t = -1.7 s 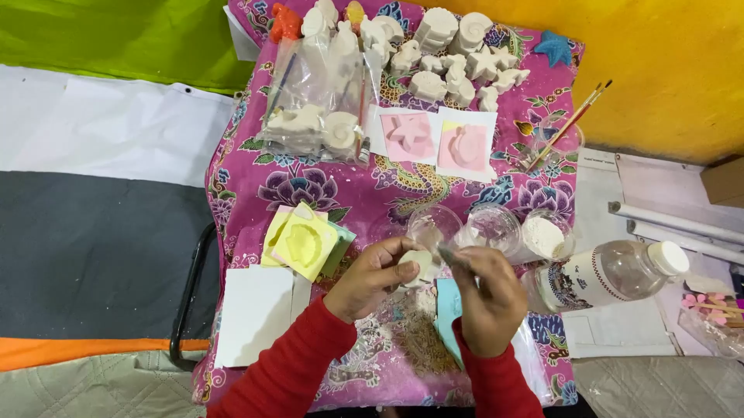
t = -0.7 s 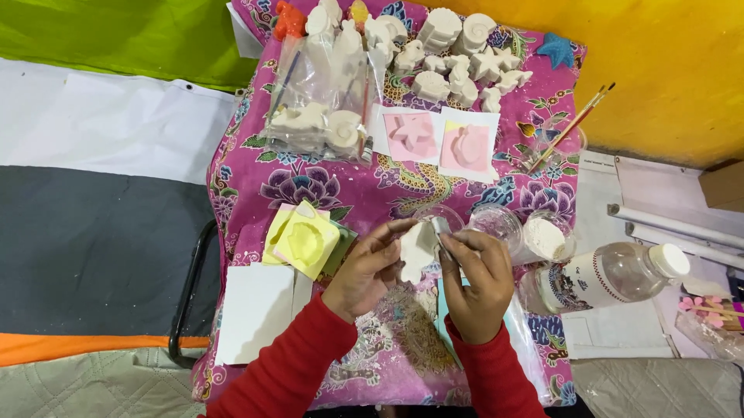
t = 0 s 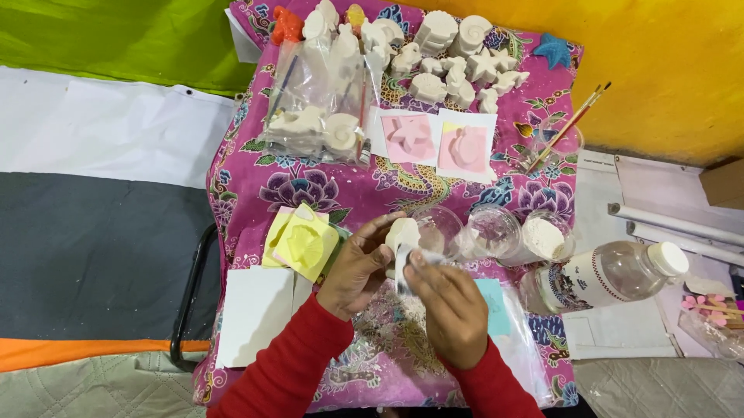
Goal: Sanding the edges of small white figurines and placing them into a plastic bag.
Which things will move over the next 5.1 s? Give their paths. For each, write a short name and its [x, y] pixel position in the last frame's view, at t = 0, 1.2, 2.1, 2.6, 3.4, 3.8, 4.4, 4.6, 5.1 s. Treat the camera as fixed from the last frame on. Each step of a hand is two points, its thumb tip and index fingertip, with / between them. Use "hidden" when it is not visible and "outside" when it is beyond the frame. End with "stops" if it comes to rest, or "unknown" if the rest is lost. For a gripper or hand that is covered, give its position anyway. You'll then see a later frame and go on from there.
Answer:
white plaster fish figurine: [402, 238] [399, 247] [383, 277] [390, 253] stops
small piece of sandpaper: [409, 267] [435, 261] [406, 251] [405, 267] [413, 260] [423, 255] [435, 241] [432, 250] [444, 230]
left hand: [388, 251]/[402, 217] [390, 244]/[401, 221] [390, 257]/[399, 247] [380, 257]/[395, 235] [380, 252]/[388, 254] [377, 243]/[392, 257] [378, 238]/[390, 256] [376, 238]/[395, 253] [376, 237]/[401, 250]
right hand: [423, 280]/[412, 271] [428, 281]/[424, 273] [393, 274]/[391, 262] [403, 282]/[386, 273] [398, 277]/[390, 273] [411, 273]/[399, 267] [419, 256]/[410, 254] [418, 271]/[406, 265] [428, 245]/[414, 236]

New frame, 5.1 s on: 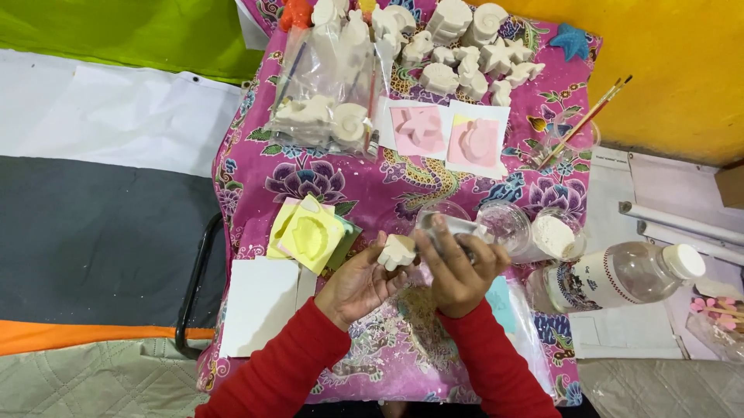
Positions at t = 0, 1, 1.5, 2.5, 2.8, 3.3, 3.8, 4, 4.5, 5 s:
white plaster fish figurine: [396, 251] [392, 247] [399, 264] [383, 259] stops
small piece of sandpaper: [451, 228] [449, 232] [441, 231] [423, 254] [384, 296] [404, 301] [434, 282] [420, 276] [428, 277] [441, 267]
left hand: [381, 233]/[406, 246] [375, 231]/[401, 247] [389, 244]/[406, 246] [380, 242]/[401, 236] [375, 237]/[381, 250] [377, 237]/[391, 235] [382, 245]/[394, 242] [386, 249]/[396, 240] [384, 246]/[393, 239] [385, 246]/[395, 233]
right hand: [434, 243]/[420, 232] [434, 244]/[422, 237] [435, 245]/[420, 238] [438, 280]/[428, 268] [407, 299]/[385, 290] [408, 311]/[399, 302] [436, 294]/[433, 281] [426, 287]/[435, 265] [434, 284]/[434, 279] [442, 272]/[445, 267]

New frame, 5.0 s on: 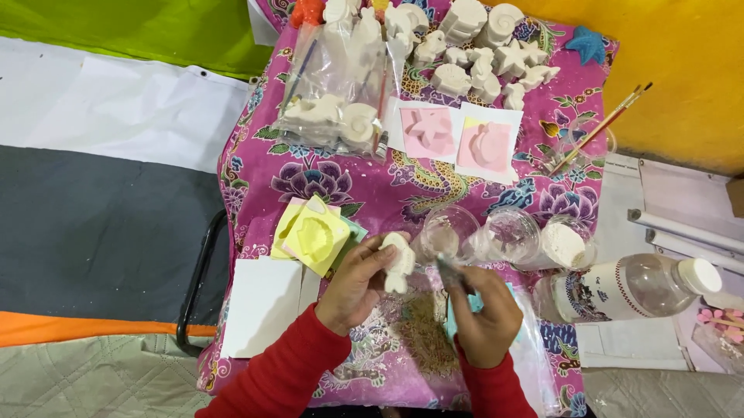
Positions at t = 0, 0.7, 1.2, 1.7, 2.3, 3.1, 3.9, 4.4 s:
white plaster fish figurine: [396, 260] [375, 246] [376, 243] [377, 267] [374, 258] hidden [373, 267] [372, 258]
small piece of sandpaper: [451, 273] [370, 267] [366, 270] [391, 249] [386, 251] [375, 256] [383, 250] [375, 290]
left hand: [393, 250]/[404, 236] [335, 218]/[394, 220] [335, 216]/[395, 227] [334, 218]/[397, 233] [353, 222]/[399, 222] [342, 223]/[381, 234] [354, 221]/[389, 228] [345, 225]/[380, 232]
right hand: [451, 278]/[455, 273] [385, 275]/[368, 265] [379, 289]/[364, 274] [402, 267]/[386, 255] [401, 270]/[382, 254] [387, 278]/[367, 263] [391, 270]/[375, 257] [380, 308]/[371, 292]

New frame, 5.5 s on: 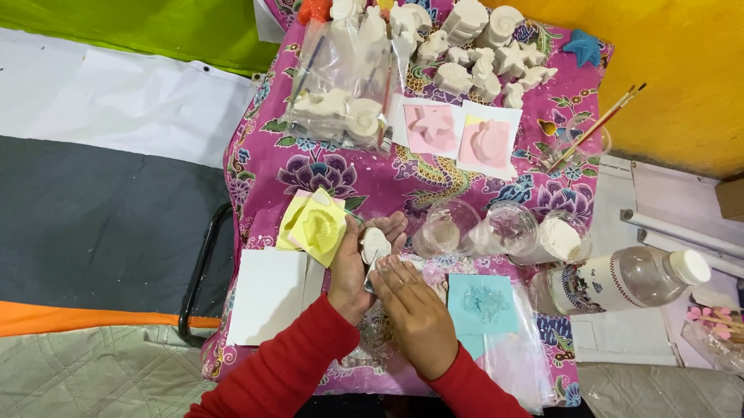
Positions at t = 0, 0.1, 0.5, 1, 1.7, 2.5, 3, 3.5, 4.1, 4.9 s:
white plaster fish figurine: [374, 247] [376, 250] [374, 247] [378, 241] [372, 243] [370, 246] [376, 250] [381, 243] [381, 263] [366, 248]
small piece of sandpaper: [378, 276] [378, 284] [385, 303] [376, 263] [369, 278] [389, 259] [367, 284] [365, 263] [397, 259] [375, 293]
left hand: [349, 215]/[385, 223] [354, 215]/[394, 218] [355, 212]/[381, 218] [374, 219]/[396, 228] [370, 215]/[399, 209] [374, 221]/[387, 226] [375, 227]/[379, 233] [380, 229]/[382, 241] [388, 237]/[414, 240] [361, 222]/[384, 218]
right hand: [391, 291]/[373, 275] [393, 300]/[374, 282] [401, 325]/[378, 306] [389, 275]/[375, 260] [393, 296]/[369, 286] [397, 283]/[377, 270] [401, 306]/[362, 286] [382, 281]/[360, 266] [413, 282]/[390, 266] [393, 314]/[377, 292]

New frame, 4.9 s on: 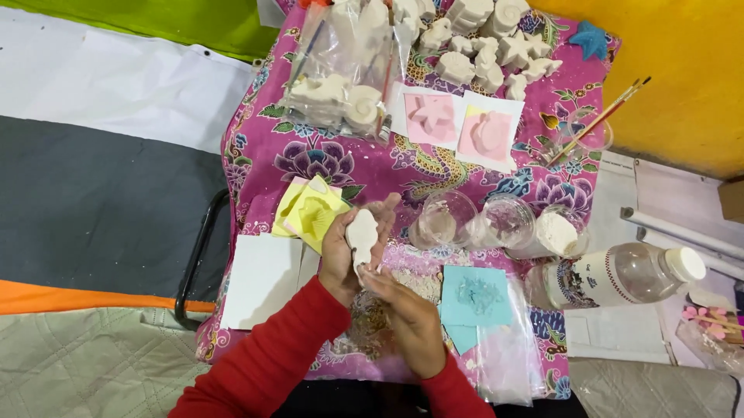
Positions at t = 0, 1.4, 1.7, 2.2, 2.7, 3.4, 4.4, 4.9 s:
white plaster fish figurine: [362, 236] [373, 230] [376, 232] [401, 293] [406, 291] [397, 278] [420, 249] [421, 264]
small piece of sandpaper: [367, 280] [468, 273] stops
small clear plastic bag: [506, 343] [505, 346] [521, 340] [523, 263] [500, 286] [466, 279] [461, 231] [476, 224]
left hand: [357, 210]/[380, 206] [369, 202]/[385, 212] [376, 205]/[390, 215] [412, 294]/[435, 305] [414, 294]/[454, 289] [408, 285]/[431, 284] [434, 251]/[455, 228] [419, 252]/[454, 235]
right hand: [385, 302]/[370, 279] [519, 327]/[527, 325] [556, 322]/[560, 321] [558, 283]/[587, 294] [564, 322]/[643, 344] [491, 275]/[516, 244] [450, 278]/[455, 265] [419, 281]/[430, 250]

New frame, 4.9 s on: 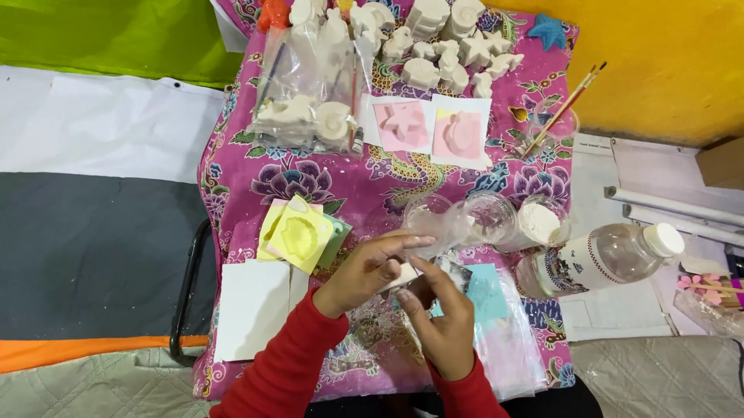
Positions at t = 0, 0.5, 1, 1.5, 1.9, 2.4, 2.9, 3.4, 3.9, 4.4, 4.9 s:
white plaster fish figurine: [401, 275] [407, 287] [486, 302] [469, 287] [477, 292] [487, 298] [497, 304] [514, 298] [472, 273] [457, 288] [456, 282]
small clear plastic bag: [444, 232] [443, 235] [412, 251] [416, 247] [415, 260] [411, 278] [432, 260] [430, 270] [441, 285] [433, 288] [434, 286]
left hand: [394, 266]/[431, 241] [384, 265]/[437, 248] [406, 254]/[387, 232] [413, 267]/[389, 239] [420, 276]/[423, 230] [412, 268]/[400, 256] [404, 260]/[400, 261] [397, 260]/[413, 255] [415, 271]/[430, 268] [441, 263]/[436, 246] [434, 262]/[424, 250]
right hand: [402, 292]/[410, 260] [410, 290]/[415, 281] [498, 304]/[499, 273] [440, 281]/[443, 244] [441, 276]/[440, 270] [440, 284]/[440, 280] [482, 266]/[473, 241] [528, 297]/[514, 261] [468, 286]/[480, 251] [461, 294]/[460, 266] [462, 292]/[466, 271]

